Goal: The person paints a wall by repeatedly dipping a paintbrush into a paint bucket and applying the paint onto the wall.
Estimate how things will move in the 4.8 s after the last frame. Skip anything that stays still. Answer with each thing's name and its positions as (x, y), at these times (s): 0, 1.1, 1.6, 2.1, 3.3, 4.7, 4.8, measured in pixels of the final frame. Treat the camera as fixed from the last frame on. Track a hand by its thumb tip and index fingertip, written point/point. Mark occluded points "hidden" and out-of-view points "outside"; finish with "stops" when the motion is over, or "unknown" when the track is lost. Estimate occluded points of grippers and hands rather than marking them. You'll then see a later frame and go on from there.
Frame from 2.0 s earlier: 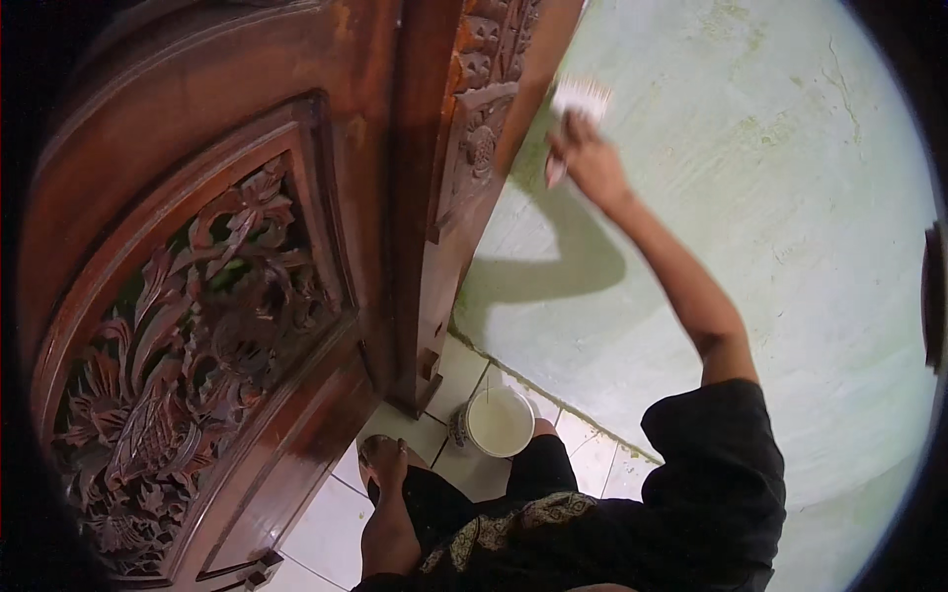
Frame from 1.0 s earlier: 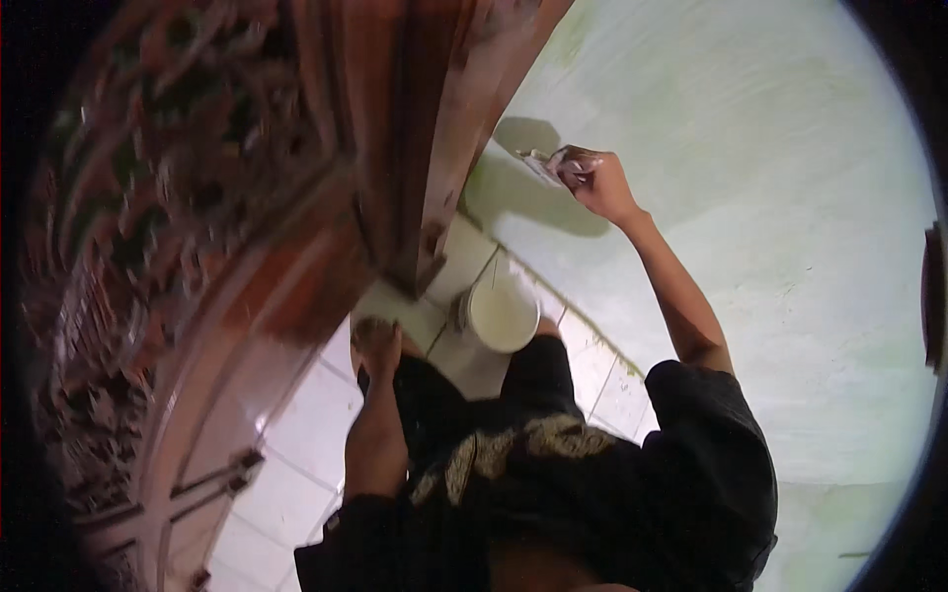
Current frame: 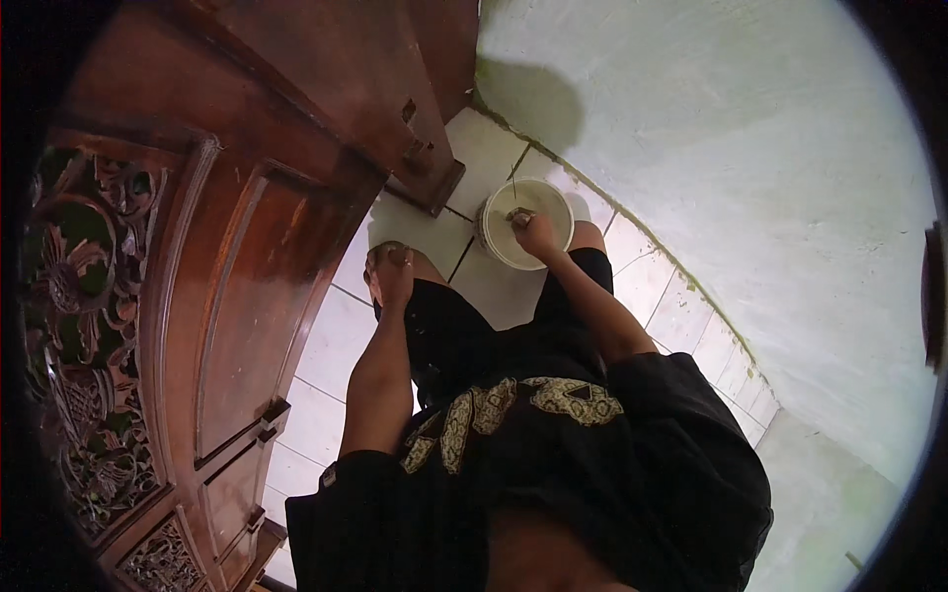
paintbrush with white bristles: (517, 218) (573, 232) (566, 237) (570, 235) (539, 241) (595, 186) (631, 151)
right hand: (517, 218)/(512, 219) (596, 243)/(590, 231) (586, 247)/(583, 236) (584, 238)/(581, 229) (543, 241)/(541, 236) (622, 187)/(612, 174) (649, 156)/(639, 144)

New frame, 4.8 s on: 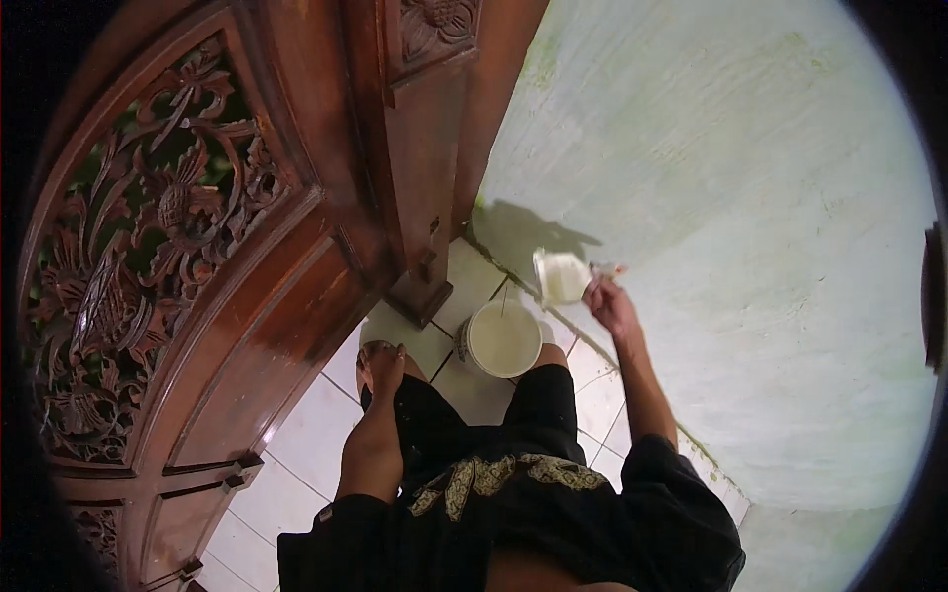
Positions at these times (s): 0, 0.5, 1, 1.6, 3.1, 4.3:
paintbrush with white bristles: (578, 275) outside (541, 97) (552, 77) (510, 151) (581, 14)
right hand: (592, 278)/(584, 269) outside (552, 101)/(536, 88) (561, 95)/(535, 74) (516, 162)/(503, 148) (570, 36)/(563, 16)

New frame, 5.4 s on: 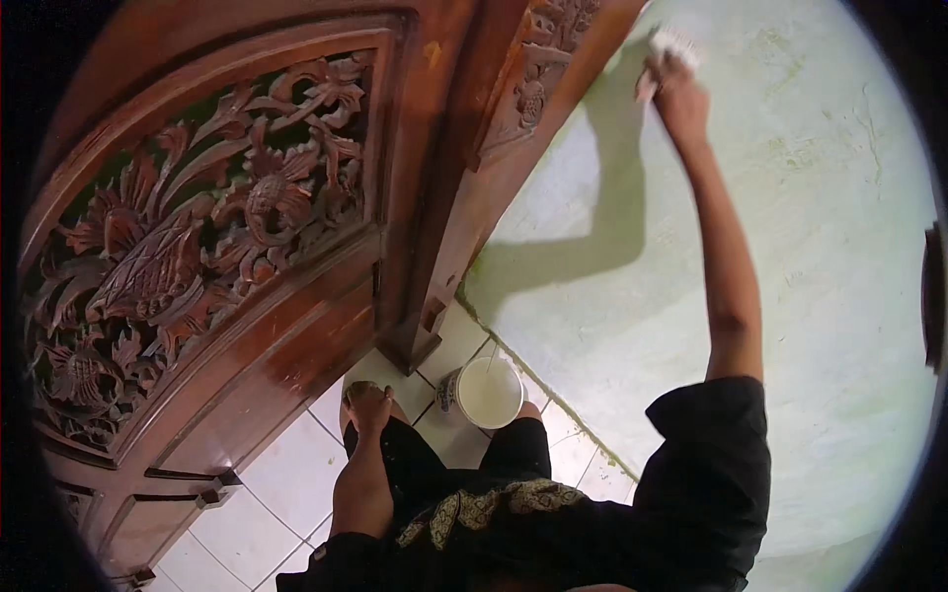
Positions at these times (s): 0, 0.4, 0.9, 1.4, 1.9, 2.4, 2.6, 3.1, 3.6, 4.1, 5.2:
paintbrush with white bristles: (664, 62) (625, 105) (674, 52) outside (693, 91) (789, 41) (728, 77) (791, 60) (814, 23) (794, 45) (705, 51)
right hand: (658, 75)/(651, 56) (624, 113)/(617, 103) (659, 63)/(652, 45) outside (705, 95)/(694, 82) (792, 45)/(787, 36) (746, 89)/(742, 77) (781, 69)/(779, 55) (810, 31)/(806, 27) (797, 38)/(796, 38) (709, 65)/(704, 55)

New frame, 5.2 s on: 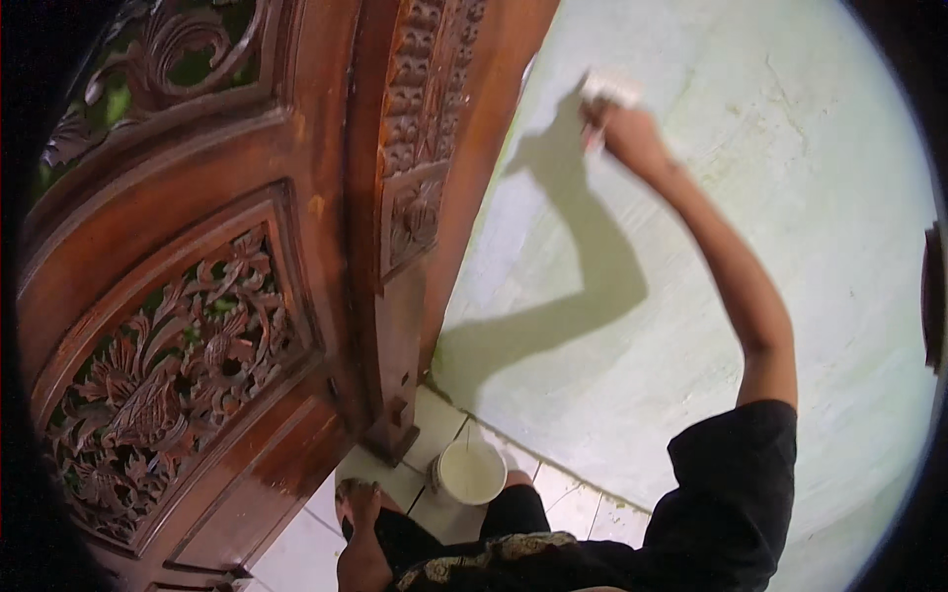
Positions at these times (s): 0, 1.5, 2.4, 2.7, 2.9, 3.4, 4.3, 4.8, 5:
paintbrush with white bristles: (604, 104) (694, 120) (735, 35) (671, 133) (729, 73) (681, 77) outside (639, 18) outside
right hand: (610, 117)/(604, 108) (699, 119)/(703, 120) (738, 44)/(734, 41) (688, 143)/(682, 143) (733, 70)/(735, 69) (695, 68)/(696, 66) outside (654, 15)/(652, 9) outside

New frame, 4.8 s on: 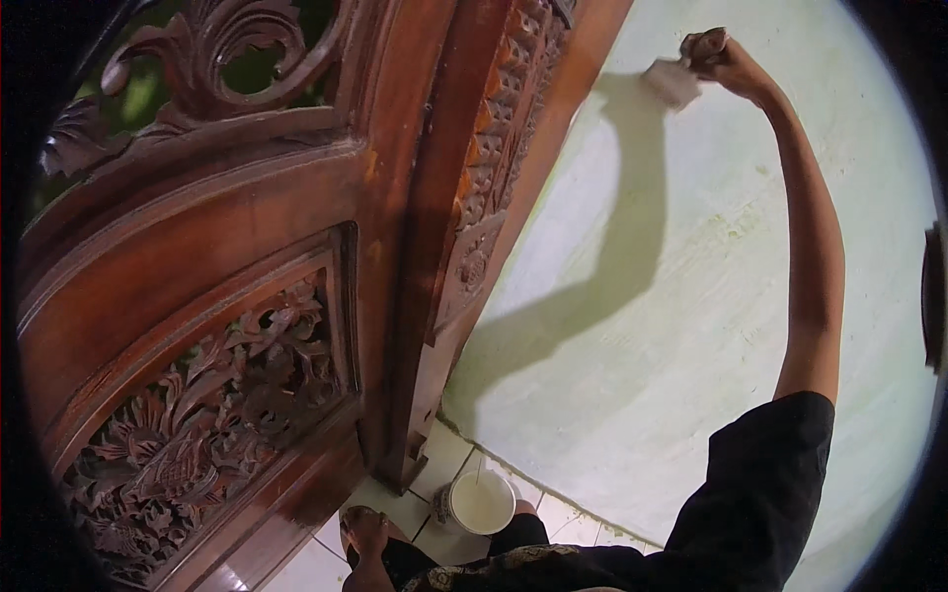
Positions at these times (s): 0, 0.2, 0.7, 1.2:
paintbrush with white bristles: (684, 71) (710, 24) (730, 35) (650, 149)
right hand: (698, 69)/(698, 64) (721, 21)/(718, 21) (742, 35)/(746, 36) (671, 146)/(669, 142)

